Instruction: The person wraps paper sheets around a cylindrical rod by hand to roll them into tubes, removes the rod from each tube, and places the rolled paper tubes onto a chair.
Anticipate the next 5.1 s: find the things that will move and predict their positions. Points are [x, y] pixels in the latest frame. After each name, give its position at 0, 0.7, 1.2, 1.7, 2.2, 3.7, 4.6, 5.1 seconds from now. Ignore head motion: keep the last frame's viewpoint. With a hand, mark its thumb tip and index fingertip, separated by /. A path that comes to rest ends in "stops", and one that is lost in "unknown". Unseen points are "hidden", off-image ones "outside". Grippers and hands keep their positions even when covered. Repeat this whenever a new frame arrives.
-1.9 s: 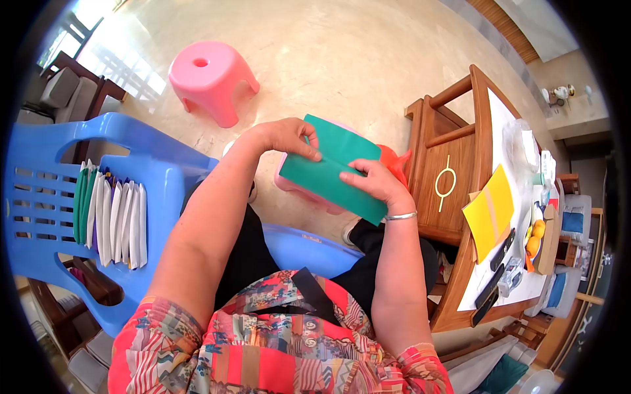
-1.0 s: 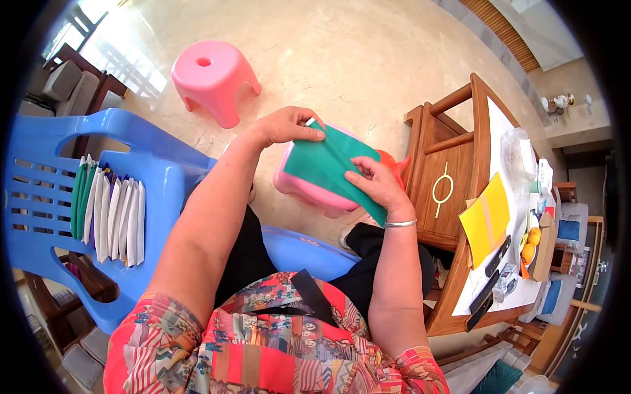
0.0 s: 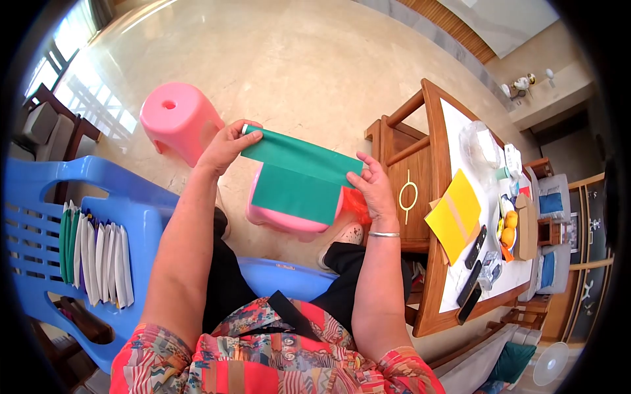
green paper sheet: [302, 157] [302, 187] [305, 190] [310, 196] [310, 186] [379, 224] [314, 180] [307, 176]
white cylindrical rod: [296, 146] [294, 182] [291, 186] [289, 192] hidden [285, 201] [284, 194] [296, 193]
left hand: [261, 132]/[262, 128] [284, 163]/[283, 161] [286, 163]/[284, 161] [288, 145]/[293, 156] [294, 154]/[294, 164] [282, 168]/[277, 177] [265, 179]/[264, 187] [282, 139]/[282, 142]
right hand: [348, 175]/[356, 155] [303, 198]/[313, 186] [299, 193]/[302, 189] [297, 195]/[299, 195] [304, 197]/[316, 184] [400, 240]/[401, 229] [318, 201]/[324, 189] [316, 195]/[321, 183]

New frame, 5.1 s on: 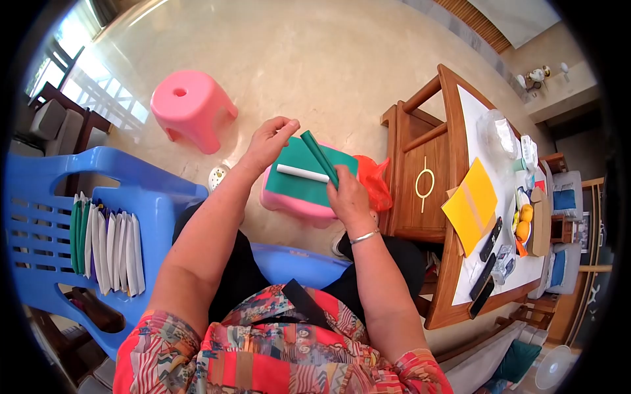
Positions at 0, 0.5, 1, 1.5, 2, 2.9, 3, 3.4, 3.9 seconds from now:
green paper sheet: [322, 161] [322, 172] [323, 200] [328, 187] [351, 175] [338, 177] [336, 179] [315, 150] [368, 167]
left hand: [296, 123]/[297, 126] [308, 144]/[300, 148] [319, 175]/[315, 172] [322, 168]/[320, 162] [340, 176]/[353, 163] [332, 174]/[332, 163] [332, 174]/[329, 165] [285, 119]/[282, 124] [309, 158]/[309, 165]
right hand: [332, 181]/[337, 168] [324, 189]/[332, 173] [305, 203]/[306, 196] [308, 190]/[310, 189] [326, 173]/[329, 169] [320, 178]/[327, 169] [319, 178]/[326, 170] [340, 175]/[346, 169] [356, 165]/[366, 145]

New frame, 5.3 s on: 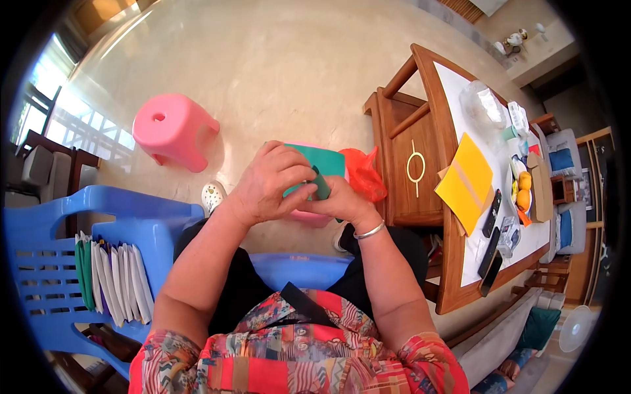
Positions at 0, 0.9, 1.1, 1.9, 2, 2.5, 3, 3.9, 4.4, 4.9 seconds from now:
green paper sheet: [321, 187] [299, 136] [300, 134] [246, 145] [203, 178] [98, 269] [94, 276] stops
white cylindrical rod: [298, 178] [298, 178] [298, 178] [298, 178] [298, 178] [298, 178] [298, 178] [300, 156] [232, 113] [218, 119]
left hand: [309, 187]/[309, 177] [246, 125]/[250, 130] [247, 123]/[251, 127] [187, 151]/[191, 156] [144, 191]/[152, 192] [98, 309]/[104, 308] [96, 246]/[99, 245] [285, 169]/[284, 161] [237, 124]/[242, 126] [224, 125]/[230, 131]
right hand: [300, 208]/[298, 193] [358, 150]/[359, 145] [354, 151]/[358, 146] [348, 156]/[349, 150] [340, 165]/[340, 161] [326, 185]/[327, 182] [328, 177]/[335, 176] [314, 208]/[315, 202] [288, 202]/[291, 216] [448, 220]/[445, 221]

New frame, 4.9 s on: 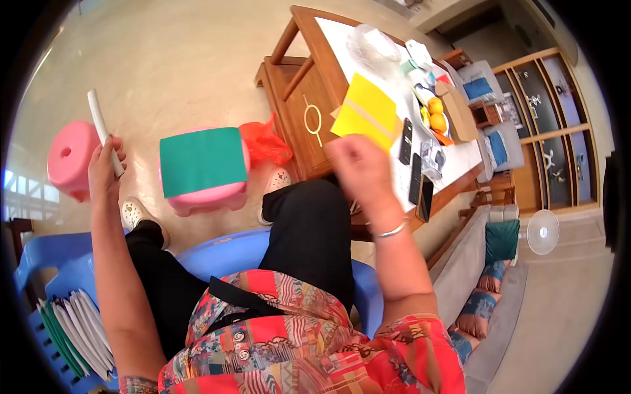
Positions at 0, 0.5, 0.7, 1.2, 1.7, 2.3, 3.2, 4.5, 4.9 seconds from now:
white cylindrical rod: [104, 133] [114, 139] [110, 136] [129, 129] [143, 129] [193, 175] hidden [185, 192] hidden
left hand: [109, 136]/[116, 140] [119, 143]/[122, 149] [116, 142]/[120, 145] [136, 142]/[134, 145] [144, 143]/[141, 143] [182, 189]/[182, 180] [172, 188]/[173, 186] [150, 196]/[153, 196] [174, 192]/[175, 184]
right hand: [337, 148]/[336, 150] [401, 176]/[405, 180] [400, 176]/[408, 181] [239, 155]/[240, 150] [215, 211]/[207, 190] [209, 194]/[210, 193] [205, 176]/[207, 174] [205, 176]/[215, 168] [206, 175]/[215, 167]

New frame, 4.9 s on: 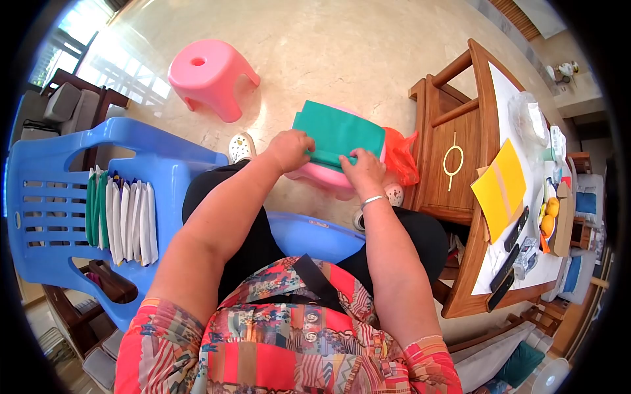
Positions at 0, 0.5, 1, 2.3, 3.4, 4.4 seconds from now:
right hand: [343, 159]/[355, 156] [339, 166]/[343, 157] [344, 173]/[348, 162] stops

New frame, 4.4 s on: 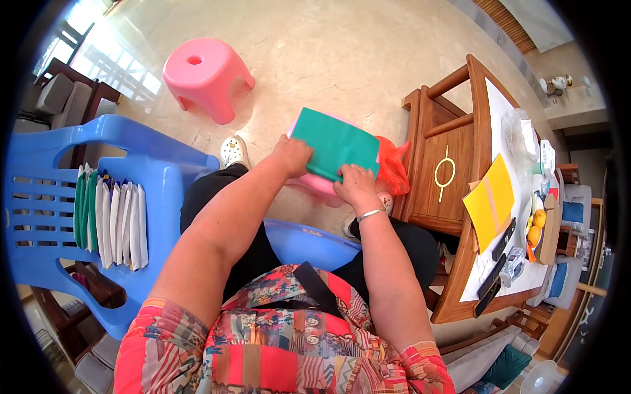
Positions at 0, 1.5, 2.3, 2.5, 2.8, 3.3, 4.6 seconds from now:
white cylindrical rod: hidden hidden [334, 144] [336, 143] [339, 144] [339, 143] [364, 144]
green paper sheet: [332, 152] [331, 175] [334, 154] [334, 151] [338, 149] [341, 150] [396, 156]
left hand: [302, 171]/[304, 161] [312, 151]/[305, 139] [318, 131]/[317, 120] [319, 125]/[315, 118] [322, 119]/[317, 117] [322, 108]/[316, 115] [339, 121]/[340, 137]
right hand: [338, 183]/[342, 174] [345, 171]/[347, 165] [346, 162]/[350, 157] [345, 161]/[349, 154] [344, 158]/[347, 153] [344, 153]/[342, 153] [381, 148]/[382, 144]

